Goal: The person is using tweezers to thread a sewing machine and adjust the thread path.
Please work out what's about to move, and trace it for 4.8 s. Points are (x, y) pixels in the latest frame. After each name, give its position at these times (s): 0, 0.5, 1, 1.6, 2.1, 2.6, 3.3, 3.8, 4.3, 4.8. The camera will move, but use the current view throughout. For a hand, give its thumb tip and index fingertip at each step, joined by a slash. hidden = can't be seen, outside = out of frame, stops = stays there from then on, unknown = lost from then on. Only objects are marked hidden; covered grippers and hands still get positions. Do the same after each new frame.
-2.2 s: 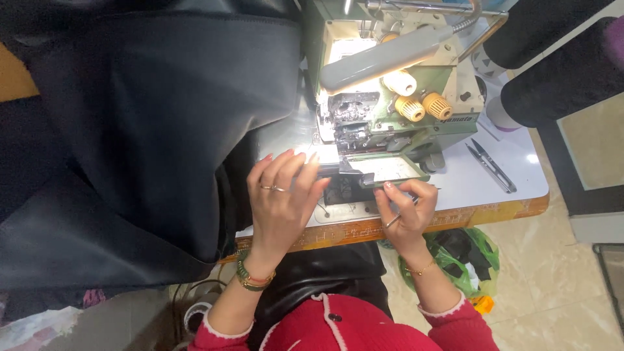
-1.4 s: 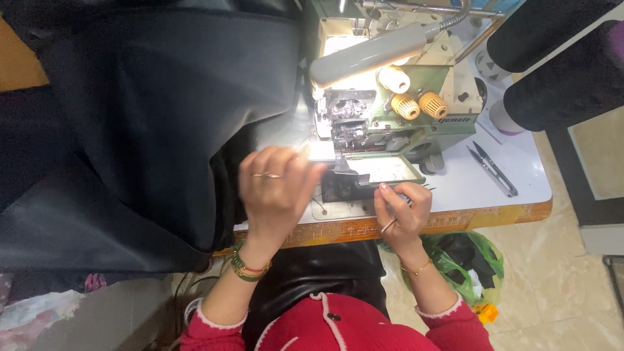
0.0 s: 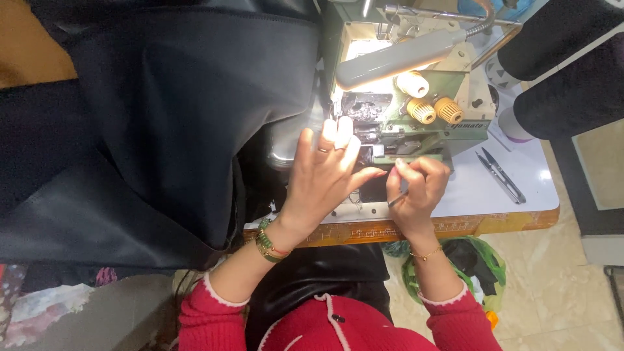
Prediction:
metal tweezers: (405, 194) (412, 207) (412, 208) (417, 203) (392, 190) (455, 196) (464, 196) (471, 198) stops
black faux-leather garment: (185, 135) (185, 135) (185, 135) (185, 135) (185, 135) (185, 135) (182, 151) (226, 162) (234, 146) (220, 151)
green hinged sewing machine cover: (400, 156) (394, 172) (393, 173) (396, 162) (401, 147) (405, 150) stops
left hand: (381, 170)/(350, 143) (348, 162)/(350, 143) (346, 143)/(349, 149) (318, 153)/(313, 155) (324, 158)/(315, 152) (302, 228)/(290, 217) outside (300, 277)/(285, 275) (322, 202)/(322, 193) (295, 177)/(309, 171)
right hand: (398, 167)/(397, 165) (396, 188)/(394, 186) (394, 190)/(392, 188) (399, 178)/(396, 167) (390, 163)/(393, 152) (437, 215)/(449, 180) (465, 171)/(474, 180) (366, 258)/(372, 254) (348, 205)/(350, 207) (303, 198)/(306, 187)

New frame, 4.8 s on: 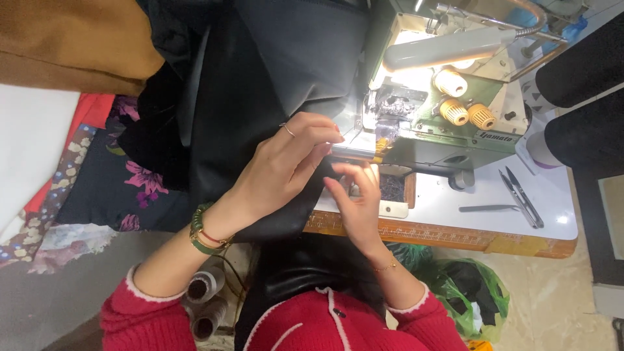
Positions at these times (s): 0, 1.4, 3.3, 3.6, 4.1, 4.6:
black faux-leather garment: (258, 117) (283, 143) hidden (274, 169) (283, 148) (284, 165)
left hand: (327, 148)/(343, 143) (294, 76)/(275, 80) unknown
right hand: (325, 178)/(330, 168) (390, 189)/(407, 175) (352, 203)/(373, 170) (331, 189)/(356, 155) (380, 170)/(370, 179) (383, 165)/(373, 173)

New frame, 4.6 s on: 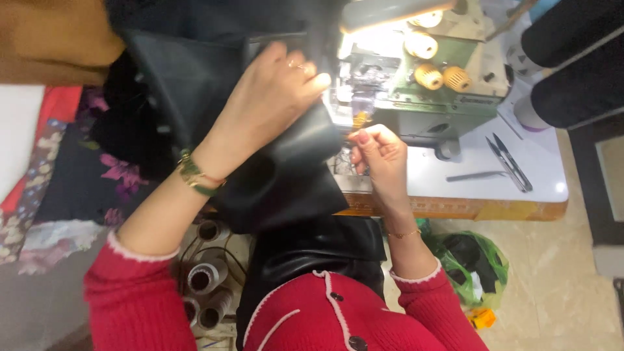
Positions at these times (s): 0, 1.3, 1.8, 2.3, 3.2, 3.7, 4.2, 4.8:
black thread snips: (509, 163) (425, 161) (354, 155) (375, 148) (360, 154) (371, 155) (436, 158) (386, 175)
black faux-leather garment: (263, 141) (236, 108) (234, 109) (235, 108) (230, 112) (236, 115) (245, 121) (243, 122)
left hand: (309, 82)/(306, 88) (295, 155)/(299, 153) (296, 156)/(300, 154) (298, 156)/(300, 153) (296, 156)/(300, 153) (314, 161)/(320, 159) (343, 163)/(345, 152) (352, 166)/(351, 156)
right hand: (360, 131)/(352, 141) (437, 160)/(428, 150) (355, 158)/(357, 150) (388, 142)/(386, 142) (366, 162)/(369, 160) (392, 158)/(396, 161) (446, 169)/(448, 169) (361, 176)/(369, 177)

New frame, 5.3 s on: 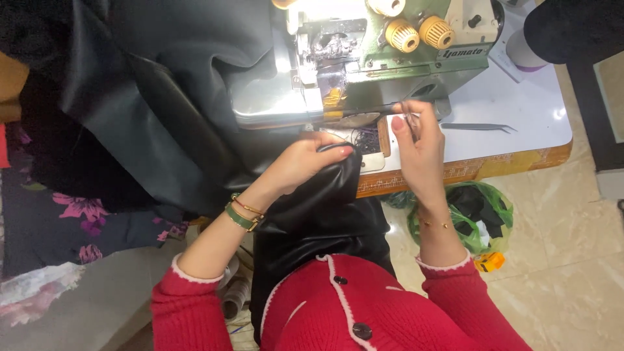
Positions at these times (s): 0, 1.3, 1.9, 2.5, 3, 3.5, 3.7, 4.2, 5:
black thread snips: (410, 123) (363, 158) (365, 157) (365, 159) (365, 157) (366, 157) (365, 156) (370, 146) (394, 142)
left hand: (347, 149)/(346, 149) (342, 135)/(342, 145) (343, 135)/(343, 144) (340, 135)/(340, 148) (341, 134)/(341, 147) (341, 133)/(341, 144) (343, 129)/(343, 142) (340, 129)/(342, 142) (337, 139)/(337, 140)
right hand: (397, 115)/(394, 117) (359, 163)/(372, 175) (360, 161)/(370, 176) (362, 161)/(372, 174) (363, 160)/(370, 174) (360, 159)/(369, 175) (357, 159)/(369, 173) (363, 150)/(369, 151) (378, 130)/(372, 139)

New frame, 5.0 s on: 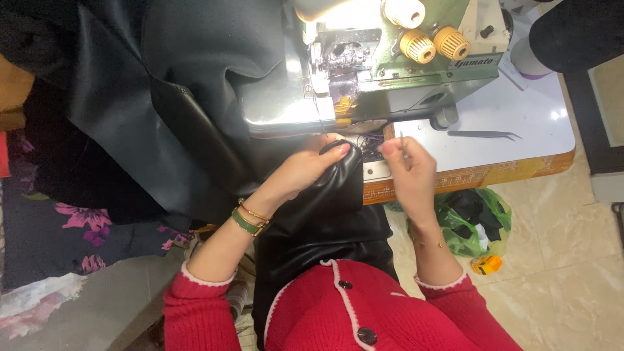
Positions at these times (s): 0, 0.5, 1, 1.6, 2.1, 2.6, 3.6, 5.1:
black thread snips: (404, 151) (394, 157) (375, 160) (371, 156) (372, 157) (374, 158) (372, 157) (397, 154)
left hand: (348, 149)/(346, 148) (360, 157)/(350, 157) (356, 155)/(345, 155) (344, 140)/(337, 149) (344, 141)/(339, 152) (347, 142)/(342, 154) (348, 140)/(348, 144) (352, 144)/(346, 148)
right hand: (387, 139)/(381, 148) (375, 151)/(377, 164) (366, 165)/(379, 167) (364, 161)/(378, 166) (365, 161)/(377, 169) (368, 159)/(376, 170) (367, 161)/(377, 170) (378, 148)/(383, 145)

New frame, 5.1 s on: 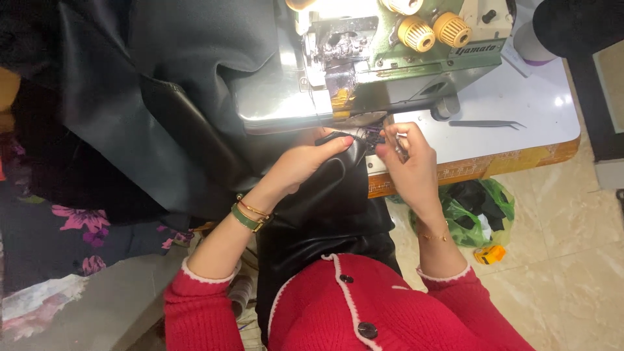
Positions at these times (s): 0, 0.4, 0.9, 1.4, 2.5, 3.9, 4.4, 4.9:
black thread snips: (397, 145) (375, 152) (374, 151) (373, 152) (371, 154) (397, 142) (387, 151) (380, 160)
left hand: (351, 136)/(345, 141) (351, 134)/(346, 140) (351, 136)/(346, 143) (340, 140)/(334, 148) (352, 147)/(343, 144) (342, 155)/(336, 164) (340, 149)/(335, 162) (339, 144)/(333, 160)
right hand: (378, 140)/(383, 137) (364, 160)/(377, 162) (365, 158)/(375, 164) (365, 157)/(373, 165) (385, 153)/(373, 185) (369, 143)/(366, 140) (363, 146)/(360, 144) (355, 151)/(352, 135)

